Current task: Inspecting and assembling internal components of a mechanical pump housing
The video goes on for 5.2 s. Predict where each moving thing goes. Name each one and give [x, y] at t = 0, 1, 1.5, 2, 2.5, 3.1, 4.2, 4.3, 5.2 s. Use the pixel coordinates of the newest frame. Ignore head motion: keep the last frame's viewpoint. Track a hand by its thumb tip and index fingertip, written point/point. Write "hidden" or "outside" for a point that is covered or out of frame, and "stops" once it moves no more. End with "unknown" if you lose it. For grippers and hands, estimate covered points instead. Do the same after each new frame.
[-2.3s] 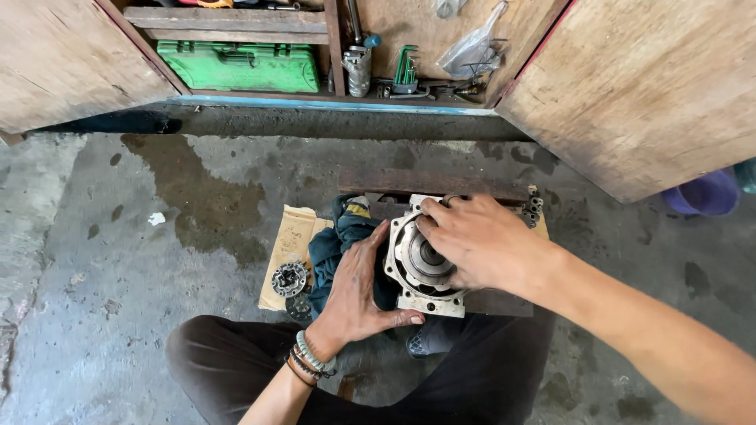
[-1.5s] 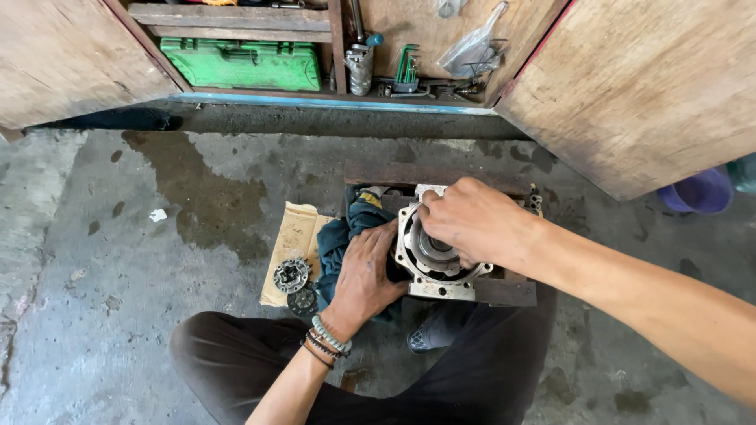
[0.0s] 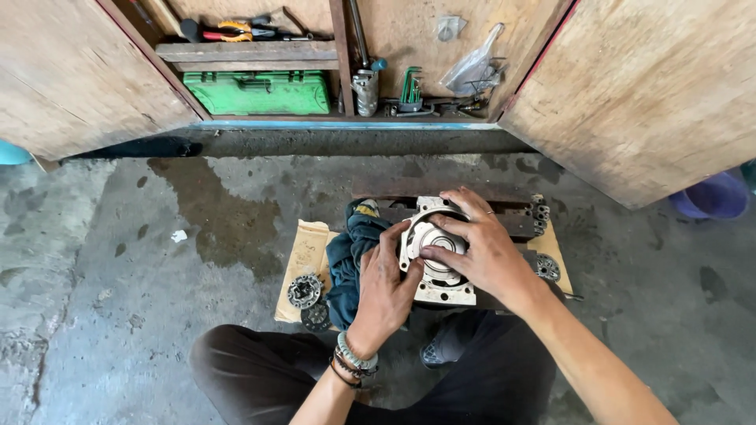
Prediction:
silver metal pump housing: [438, 250] [443, 249] [442, 250] [441, 246] [442, 247] [439, 244] [478, 227] [480, 231] [487, 243]
left hand: [419, 263]/[409, 222] [428, 265]/[412, 222] [438, 269]/[418, 216] [437, 265]/[417, 207] [440, 268]/[417, 207] [394, 297]/[396, 216] [397, 258]/[393, 206] [397, 259]/[392, 207] [392, 257]/[385, 210]
right hand: [423, 254]/[429, 223] [477, 250]/[455, 196] [478, 246]/[455, 198] [467, 255]/[449, 191] [473, 262]/[454, 196] [448, 290]/[426, 254] [497, 241]/[506, 229] [516, 232]/[515, 236] [525, 258]/[514, 259]

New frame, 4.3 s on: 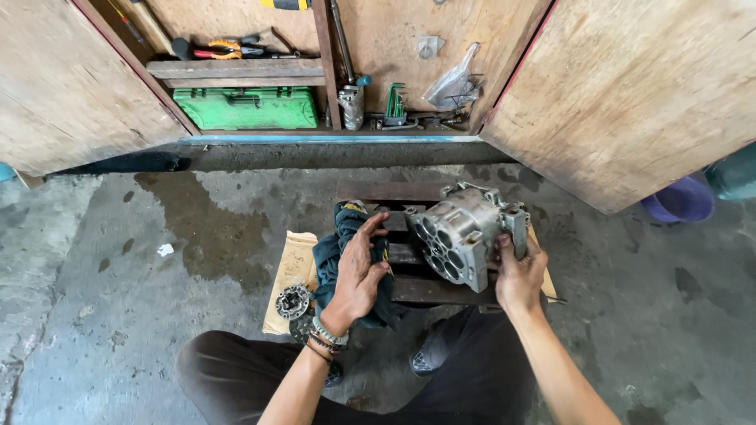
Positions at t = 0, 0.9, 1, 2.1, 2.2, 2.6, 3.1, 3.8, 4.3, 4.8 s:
silver metal pump housing: [465, 234] [473, 247] [471, 248] [463, 265] [463, 264] [462, 260] [460, 262] [465, 281] [453, 286] [452, 289]
left hand: [387, 261]/[381, 212] [381, 258]/[373, 214] [387, 264]/[378, 218] [470, 316]/[456, 269] [488, 320]/[471, 270] [506, 322]/[479, 270] [525, 325]/[481, 283] [448, 278]/[433, 208] [433, 275]/[439, 220] [433, 319]/[453, 233]
right hand: [499, 234]/[498, 238] [509, 260]/[500, 262] [510, 272]/[501, 273] [516, 298]/[505, 295] [516, 297]/[504, 295] [513, 297]/[501, 294] [511, 298]/[498, 293] [510, 295]/[494, 289] [504, 295]/[487, 288] [505, 303]/[485, 295]

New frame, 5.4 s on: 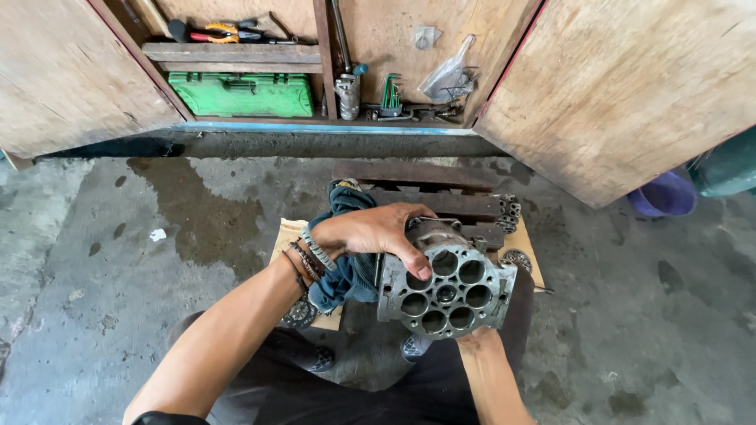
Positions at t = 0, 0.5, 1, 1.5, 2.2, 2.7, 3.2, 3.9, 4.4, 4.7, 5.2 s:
silver metal pump housing: [445, 280] [444, 280] [437, 262] [428, 263] [427, 247] [429, 245] [422, 243] stops
left hand: [427, 282]/[439, 236] [427, 287]/[435, 233] [407, 267]/[416, 216] [394, 274]/[401, 220] [400, 272]/[390, 218] [402, 271]/[391, 219] [393, 269]/[385, 221] [393, 269]/[380, 216] [391, 269]/[381, 217] [386, 270]/[378, 217] [393, 267]/[375, 219]
right hand: [490, 319]/[468, 310] [490, 336]/[466, 325] [495, 258]/[468, 249] [493, 263]/[466, 251] [447, 279]/[443, 259] [444, 271]/[443, 255] [468, 274]/[483, 236] [407, 305]/[424, 281] [403, 306]/[419, 284] [408, 312]/[420, 275] [451, 265]/[435, 230]

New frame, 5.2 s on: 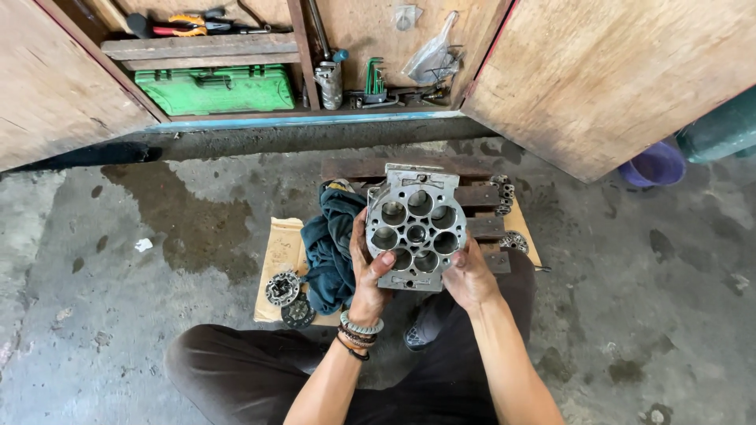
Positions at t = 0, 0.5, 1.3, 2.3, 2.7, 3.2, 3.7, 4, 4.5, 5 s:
silver metal pump housing: [416, 228] [419, 231] [418, 235] [442, 226] [431, 232] [419, 227] [389, 229] [378, 236] [382, 234] [389, 235]
left hand: [393, 255]/[370, 206] [402, 266]/[381, 207] [393, 270]/[372, 210] [394, 236]/[396, 168] [415, 219]/[423, 158] [386, 215]/[412, 180] [342, 234]/[368, 191] [338, 240]/[358, 198] [344, 235]/[353, 193] [360, 223]/[356, 199]
right hand: [454, 249]/[433, 213] [447, 257]/[447, 234] [448, 262]/[443, 224] [473, 250]/[467, 205] [461, 254]/[461, 195] [434, 248]/[449, 189] [390, 261]/[420, 192] [373, 275]/[403, 199] [382, 262]/[397, 201] [390, 230]/[413, 214]

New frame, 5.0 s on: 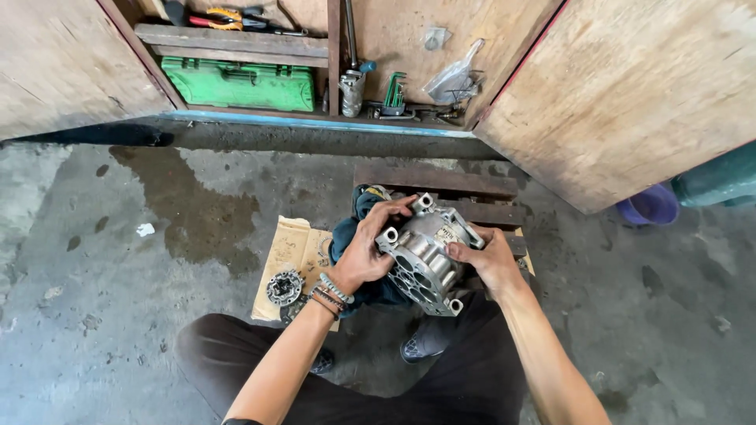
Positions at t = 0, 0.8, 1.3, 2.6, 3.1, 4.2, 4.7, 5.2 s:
silver metal pump housing: [430, 253] [445, 253] [456, 249] [455, 252] [458, 257] [452, 251] [461, 258] [468, 243]
left hand: [409, 238]/[409, 214] [409, 249]/[426, 202] [434, 262]/[427, 196] [443, 239]/[435, 224] [447, 239]/[437, 221] [454, 254]/[422, 213] [469, 260]/[442, 212] [476, 279]/[440, 187]
right hand: [429, 248]/[447, 234] [477, 209]/[471, 228] [482, 198]/[473, 222] [474, 193]/[470, 219] [477, 191]/[472, 214] [469, 192]/[465, 219] [482, 195]/[476, 221] [489, 195]/[479, 207]

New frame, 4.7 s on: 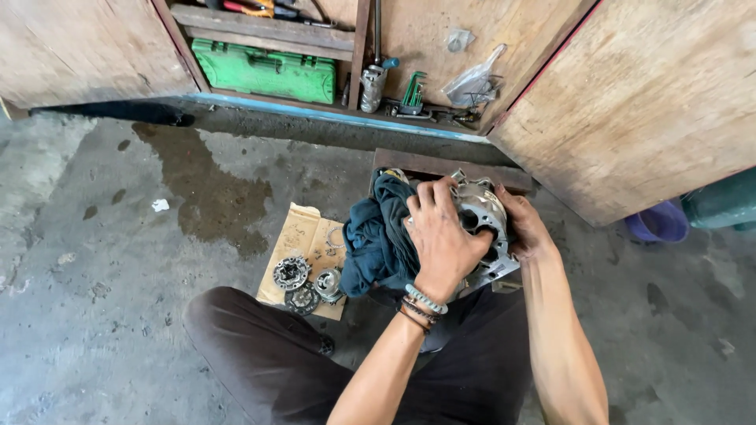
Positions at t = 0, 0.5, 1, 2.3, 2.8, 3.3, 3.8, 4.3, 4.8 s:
silver metal pump housing: [472, 234] [479, 223] [479, 225] [467, 226] [474, 233] [471, 231] [466, 229] [457, 228] [472, 226]
left hand: [481, 233]/[459, 186] [486, 253]/[458, 162] [487, 255]/[455, 161] [472, 247]/[433, 169] [477, 249]/[444, 165] [472, 239]/[450, 165] [467, 239]/[449, 171] [454, 228]/[431, 173] [447, 219]/[434, 193]
right hand: [495, 177]/[488, 202] [501, 180]/[490, 193] [504, 178]/[494, 191] [493, 182]/[487, 190] [509, 200]/[498, 216] [508, 189]/[496, 207] [499, 190]/[488, 208] [489, 193]/[483, 208] [510, 208]/[499, 226]

